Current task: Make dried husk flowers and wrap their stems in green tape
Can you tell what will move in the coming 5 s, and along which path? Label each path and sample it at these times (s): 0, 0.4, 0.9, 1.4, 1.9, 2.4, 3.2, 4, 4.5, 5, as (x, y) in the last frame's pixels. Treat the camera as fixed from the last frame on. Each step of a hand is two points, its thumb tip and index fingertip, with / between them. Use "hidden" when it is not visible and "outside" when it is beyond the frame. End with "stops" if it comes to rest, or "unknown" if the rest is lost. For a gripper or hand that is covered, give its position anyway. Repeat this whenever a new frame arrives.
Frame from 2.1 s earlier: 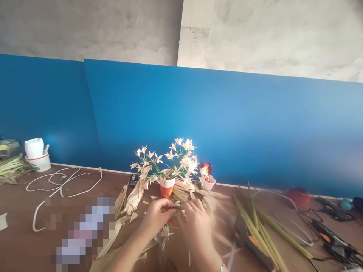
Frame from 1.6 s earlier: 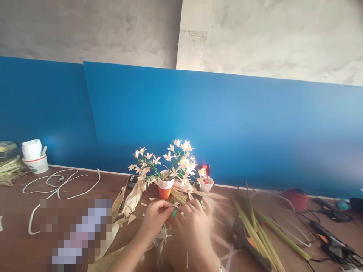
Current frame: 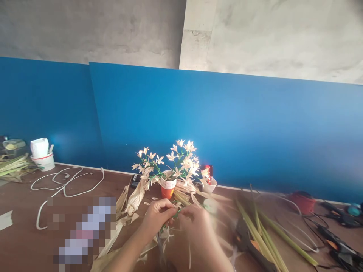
green floral tape: (176, 215) (179, 216) (176, 219) (179, 215) (180, 219) (177, 213) (181, 211) (181, 215) (180, 208) (178, 214)
left hand: (179, 209)/(176, 215) (181, 213)/(177, 220) (180, 208)/(176, 215) (178, 213)/(173, 219) (182, 209)/(175, 217) (178, 211)/(175, 214) (178, 212)/(179, 207) (180, 208)/(177, 213) (177, 214)/(178, 213) (178, 217)/(177, 220)
right hand: (182, 215)/(179, 222) (178, 219)/(178, 227) (186, 214)/(181, 219) (178, 219)/(179, 226) (185, 217)/(179, 218) (182, 214)/(177, 215) (178, 217)/(177, 208) (184, 215)/(180, 217) (179, 218)/(177, 222) (175, 221)/(176, 228)

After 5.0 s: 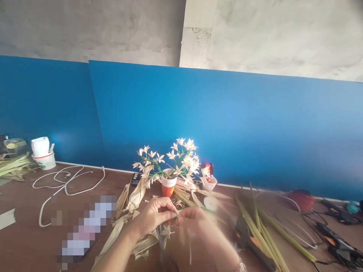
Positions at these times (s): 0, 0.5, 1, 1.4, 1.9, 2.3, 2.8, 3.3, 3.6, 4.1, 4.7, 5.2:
husk flower sprig with green stem: (167, 221) (169, 217) (172, 215) (173, 220) (171, 205) (174, 206) (175, 208) (175, 212) (173, 214) (175, 213) (169, 218) (169, 220)
green floral tape: (179, 212) (184, 214) (190, 217) (191, 219) (190, 209) (193, 210) (174, 216) (183, 218) (181, 217) (178, 216) (180, 202) (203, 206)
left hand: (179, 214)/(177, 217) (175, 203)/(172, 206) (173, 212)/(172, 213) (177, 214)/(174, 216) (166, 198)/(166, 197) unknown
right hand: (176, 218)/(177, 226) (185, 201)/(178, 207) (180, 221)/(174, 220) (180, 218)/(178, 219) (173, 206)/(177, 227) (172, 207)/(173, 220) (176, 210)/(179, 219) (182, 208)/(180, 211) (185, 201)/(185, 211) (185, 209)/(180, 213) (181, 211)/(177, 214) (177, 215)/(181, 221)

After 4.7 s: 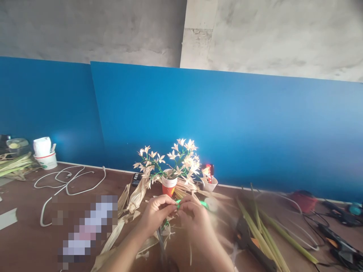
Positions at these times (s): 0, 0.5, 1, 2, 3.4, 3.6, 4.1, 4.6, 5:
green floral tape: (180, 202) (203, 206) (178, 213) (203, 207) (193, 213) (190, 210) (181, 206) (181, 200) (181, 202)
left hand: (179, 206)/(178, 210) (180, 209)/(177, 213) (180, 207)/(180, 206) (179, 210)/(175, 215) (176, 211)/(174, 213) (177, 211)/(175, 211) (177, 207)/(171, 206) (177, 202)/(177, 208) (178, 202)/(179, 209)
right hand: (181, 211)/(178, 214) (178, 215)/(181, 221) (185, 208)/(180, 211) (175, 216)/(177, 222) (182, 206)/(179, 200) (179, 209)/(179, 211) (178, 212)/(179, 218) (178, 208)/(175, 214) (180, 208)/(176, 214)

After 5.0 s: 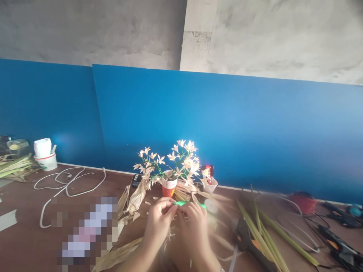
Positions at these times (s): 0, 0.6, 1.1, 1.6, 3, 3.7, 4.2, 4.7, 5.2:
husk flower sprig with green stem: (173, 215) (174, 214) (173, 218) (174, 220) (174, 218) (170, 224) stops
green floral tape: (181, 203) (188, 202) (205, 208) hidden (205, 206) (205, 207) (179, 209) (194, 203) (180, 212)
left hand: (178, 203)/(179, 210) (180, 205)/(181, 204) (183, 213)/(179, 221) (188, 218)/(185, 224) (180, 214)/(177, 215) (181, 216)/(178, 212) (178, 210)/(182, 217) (180, 212)/(179, 215) (182, 211)/(178, 214)

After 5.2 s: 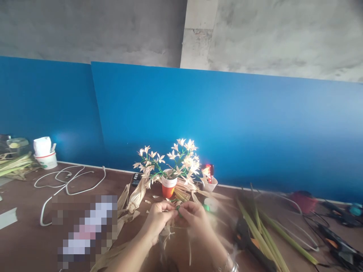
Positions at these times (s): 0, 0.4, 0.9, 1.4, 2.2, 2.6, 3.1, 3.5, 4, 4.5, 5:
husk flower sprig with green stem: (170, 221) (170, 222) (170, 222) (171, 221) (170, 220) (167, 220) (164, 227) (167, 226) stops
green floral tape: (180, 211) (181, 216) (182, 216) (182, 213) (180, 214) (180, 212) (184, 224) (187, 229) (171, 219) (192, 217) (191, 217)
black hot glue gun: (248, 241) (248, 241) (248, 241) (248, 241) (248, 241) (248, 241) (248, 233) (250, 224) (189, 227) (183, 234) (183, 232)
left hand: (181, 209)/(178, 213) (182, 213)/(179, 215) (181, 214)/(180, 218) (178, 210)/(179, 215) (178, 207)/(178, 213) (174, 202)/(173, 207) (166, 212)/(165, 218) (171, 215)/(171, 221) (171, 216)/(169, 227) (166, 217)/(168, 224) (167, 217)/(168, 224)
right hand: (178, 207)/(178, 214) (178, 206)/(180, 214) (179, 207)/(182, 216) (180, 207)/(183, 214) (180, 210)/(180, 216) (191, 215)/(194, 223) (246, 240)/(241, 231) (245, 229)/(242, 220) (179, 223)/(179, 225) (177, 236)/(180, 239) (177, 235)/(179, 240)

